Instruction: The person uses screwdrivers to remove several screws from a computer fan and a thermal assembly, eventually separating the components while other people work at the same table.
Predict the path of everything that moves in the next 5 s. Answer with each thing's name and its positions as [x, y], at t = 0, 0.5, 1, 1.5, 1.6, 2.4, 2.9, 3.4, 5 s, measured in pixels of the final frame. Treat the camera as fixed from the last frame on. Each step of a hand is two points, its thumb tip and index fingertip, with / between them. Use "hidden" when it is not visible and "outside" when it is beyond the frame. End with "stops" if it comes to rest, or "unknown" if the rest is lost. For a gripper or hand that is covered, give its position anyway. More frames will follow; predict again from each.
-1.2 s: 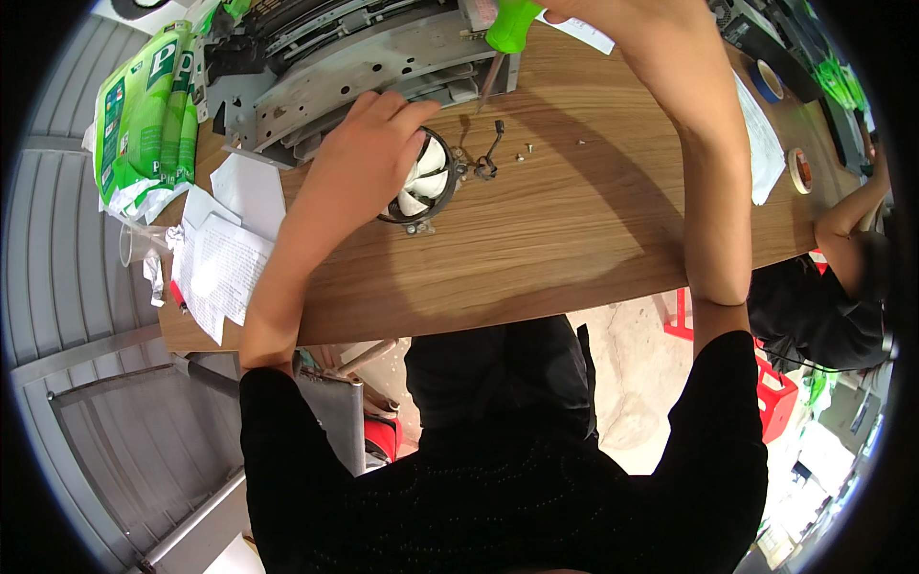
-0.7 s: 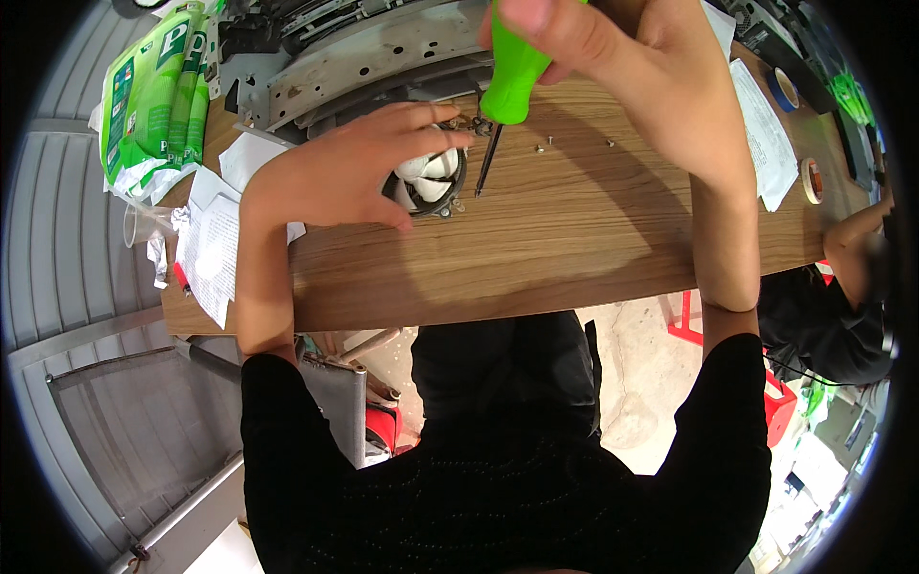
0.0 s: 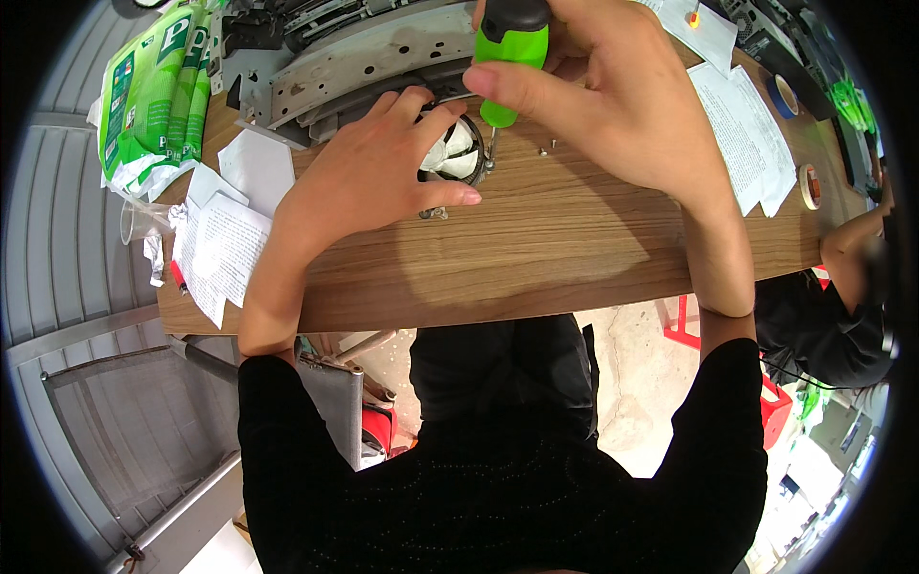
green and black screwdriver: [507, 75] [496, 71] [479, 80] [460, 89] [468, 88] [470, 74] [485, 72] [470, 74] [588, 103]
round black computer fan with white blades: [442, 155] [443, 154] [443, 161] [450, 174] [453, 172] [441, 167] [442, 165] [440, 165] [438, 155]
left hand: [464, 197]/[452, 110] [468, 198]/[453, 107] [473, 176]/[474, 111] [480, 155]/[484, 139] [487, 154]/[490, 136] [485, 152]/[496, 137] [488, 154]/[501, 135] [487, 154]/[492, 136] [434, 201]/[474, 119]
right hand: [482, 86]/[507, 34] [454, 86]/[496, 25] [471, 137]/[471, 55] [456, 117]/[466, 37] [473, 140]/[447, 61] [474, 97]/[420, 11] [480, 128]/[404, 17] [472, 130]/outside [538, 128]/[518, 108]

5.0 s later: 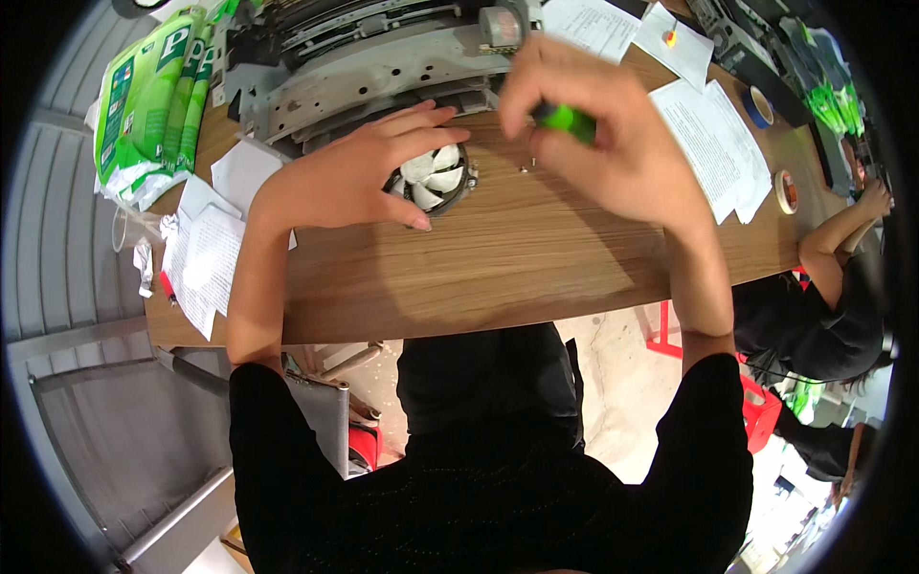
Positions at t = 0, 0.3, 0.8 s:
green and black screwdriver: [569, 122] [514, 196] [586, 178]
left hand: [423, 215]/[463, 138] [405, 218]/[468, 146] [421, 211]/[478, 147]
right hand: [523, 145]/[506, 126] [484, 194]/[488, 177] [559, 175]/[562, 168]

